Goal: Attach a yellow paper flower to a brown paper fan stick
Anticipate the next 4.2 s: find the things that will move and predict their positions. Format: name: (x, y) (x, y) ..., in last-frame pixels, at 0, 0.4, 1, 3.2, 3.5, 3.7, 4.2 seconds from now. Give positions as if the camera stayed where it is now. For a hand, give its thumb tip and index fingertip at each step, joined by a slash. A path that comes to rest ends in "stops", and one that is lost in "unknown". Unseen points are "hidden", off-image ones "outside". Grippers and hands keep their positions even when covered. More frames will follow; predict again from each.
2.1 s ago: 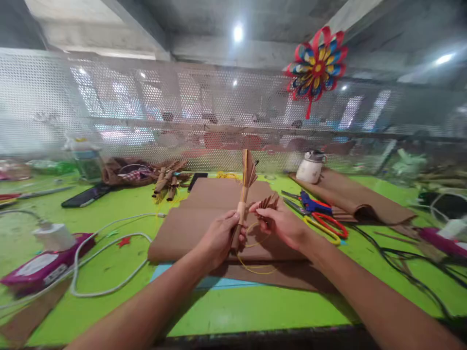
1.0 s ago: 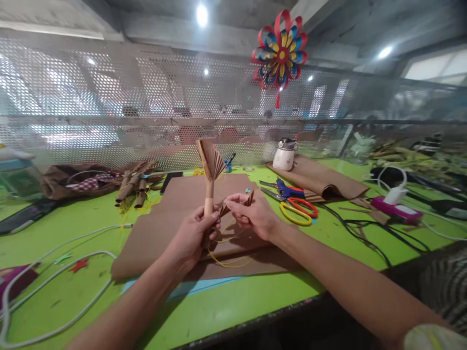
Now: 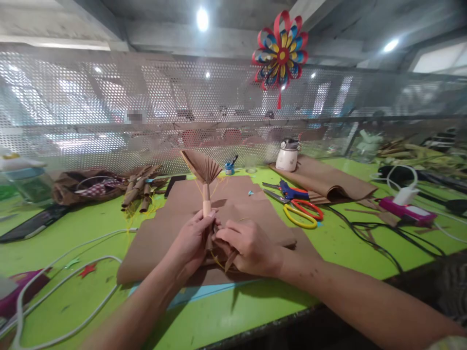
brown paper fan on a stick with yellow string: (206, 191) (204, 192) (212, 200) (209, 196) (210, 198) (210, 197) (213, 193)
blue hot glue gun: (292, 193) (292, 193) (292, 193) hidden (298, 163) (301, 162) (250, 211)
small pleated brown paper leaf: (225, 251) (216, 240) (219, 250) (215, 251) (214, 253) (216, 253) (219, 254)
small pleated brown paper leaf: (229, 257) (219, 242) (223, 251) (220, 247) (220, 249) (221, 249) (225, 246)
left hand: (216, 216)/(217, 211) (216, 215)/(217, 212) (224, 220)/(227, 215) (221, 221)/(217, 222) stops
right hand: (223, 248)/(216, 245) (240, 205)/(230, 206) (223, 226)/(212, 210) unknown

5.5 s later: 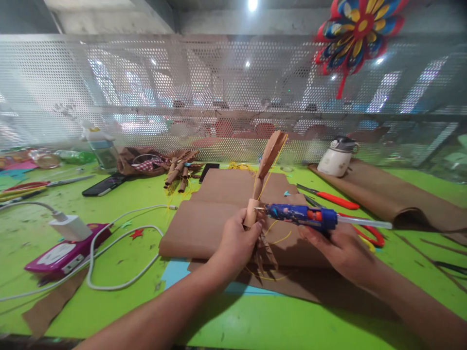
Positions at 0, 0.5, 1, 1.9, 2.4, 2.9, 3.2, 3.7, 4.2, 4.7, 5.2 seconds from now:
brown paper fan on a stick with yellow string: (260, 183) (259, 182) (259, 182) (257, 186) (252, 184) (249, 183) (249, 183) (245, 185) (249, 185) (261, 191) (258, 189)
blue hot glue gun: (305, 217) (303, 217) (302, 217) (301, 219) (322, 193) (324, 197) (325, 201) (327, 207) stops
small pleated brown paper leaf: (263, 251) (262, 251) (262, 251) (260, 252) (254, 248) (253, 247) (252, 246) (252, 245) (253, 245) (254, 258) (255, 254)
small pleated brown paper leaf: (269, 252) (270, 253) (271, 253) (270, 253) (263, 245) (260, 240) (261, 240) (266, 241) (267, 235) (281, 233) (282, 215)
right hand: (302, 231)/(300, 240) (303, 231)/(298, 236) (302, 232)/(296, 238) (301, 233)/(293, 237) (319, 201)/(318, 195) unknown

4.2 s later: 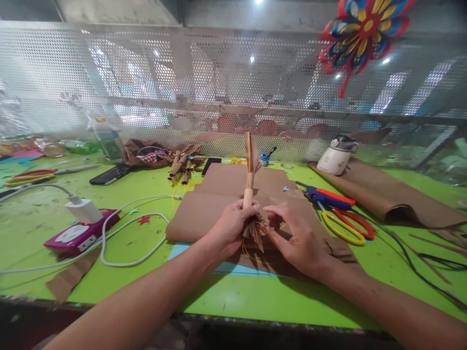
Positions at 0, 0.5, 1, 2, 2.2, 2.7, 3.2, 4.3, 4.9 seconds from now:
brown paper fan on a stick with yellow string: (250, 177) (261, 182) (259, 180) (264, 179) (265, 180) (266, 180) (256, 180) (254, 175) (250, 175)
small pleated brown paper leaf: (252, 231) (253, 242) (254, 239) (250, 245) (251, 245) (253, 244) (252, 244) (278, 212) (283, 203)
small pleated brown paper leaf: (266, 222) (279, 219) (280, 205) (282, 197) (284, 198) (283, 201) (271, 201) (270, 197) (267, 196)
left hand: (262, 209)/(260, 206) (271, 213)/(267, 214) (269, 214)/(265, 209) (275, 217)/(267, 212) (275, 218)/(265, 212) (274, 218)/(267, 212) (267, 215)/(262, 210) (264, 211)/(259, 209) (262, 210)/(257, 208)
right hand: (270, 229)/(264, 215) (272, 222)/(266, 219) (275, 213)/(272, 208) (271, 213)/(271, 214) (277, 207)/(275, 209) (281, 204)/(276, 207) (260, 241)/(247, 233) (269, 217)/(270, 217) (271, 210)/(271, 215)

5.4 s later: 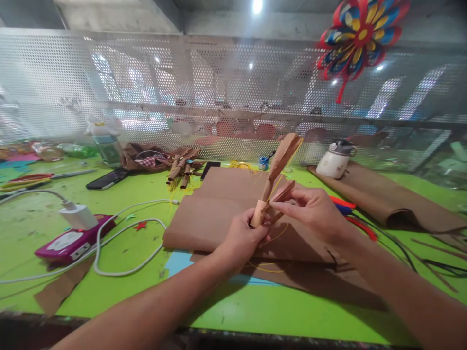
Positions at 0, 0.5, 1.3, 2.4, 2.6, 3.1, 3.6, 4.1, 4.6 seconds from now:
small pleated brown paper leaf: (283, 193) (281, 194) (279, 194) (276, 192) stops
right hand: (276, 205)/(271, 206) (273, 206)/(270, 207) (273, 206)/(271, 208) (268, 210)/(271, 208) stops

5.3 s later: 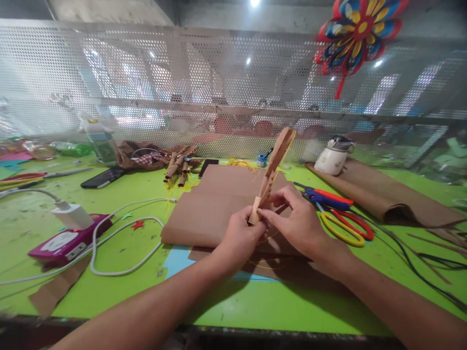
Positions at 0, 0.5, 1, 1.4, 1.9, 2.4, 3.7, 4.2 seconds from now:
brown paper fan on a stick with yellow string: (269, 176) (254, 174) (271, 174) (265, 174) (273, 178) (280, 180) (262, 177) (265, 179)
small pleated brown paper leaf: (269, 187) (252, 184) (258, 187) (256, 187) (257, 187) (265, 191) (251, 188) (255, 190)
small pleated brown paper leaf: hidden (276, 199) (290, 213) (289, 204) (299, 189) (301, 187) (290, 198) (292, 200)
left hand: (270, 224)/(267, 221) (267, 215)/(261, 211) (274, 227)/(275, 218) (271, 222)/(271, 217) (267, 220)/(278, 222) (277, 218)/(276, 226) (265, 207)/(267, 215) (267, 210)/(269, 218)
right hand: (264, 210)/(271, 205) (302, 181)/(301, 185) (287, 216)/(270, 207) (275, 212)/(270, 212) (286, 195)/(281, 195) (280, 191)/(283, 200) (290, 193)/(278, 201) (287, 206)/(278, 204)

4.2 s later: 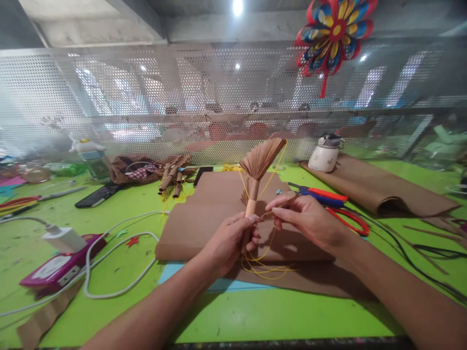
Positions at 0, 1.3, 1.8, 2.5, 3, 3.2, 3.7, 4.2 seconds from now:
brown paper fan on a stick with yellow string: (254, 186) (243, 180) (242, 178) (257, 176) stops
blue hot glue gun: (317, 198) hidden (331, 180) (313, 210) (312, 208) stops
small pleated brown paper leaf: (244, 198) (234, 194) (234, 193) (248, 191) stops
small pleated brown paper leaf: (281, 205) (265, 206) (268, 203) (280, 224) (281, 221) stops
left hand: (257, 217)/(260, 225) (257, 217)/(251, 221) (256, 215)/(251, 218) (265, 231)/(263, 227) (264, 227)/(264, 226) (264, 227)/(263, 225) (266, 228)/(263, 227) (265, 227)/(262, 229)

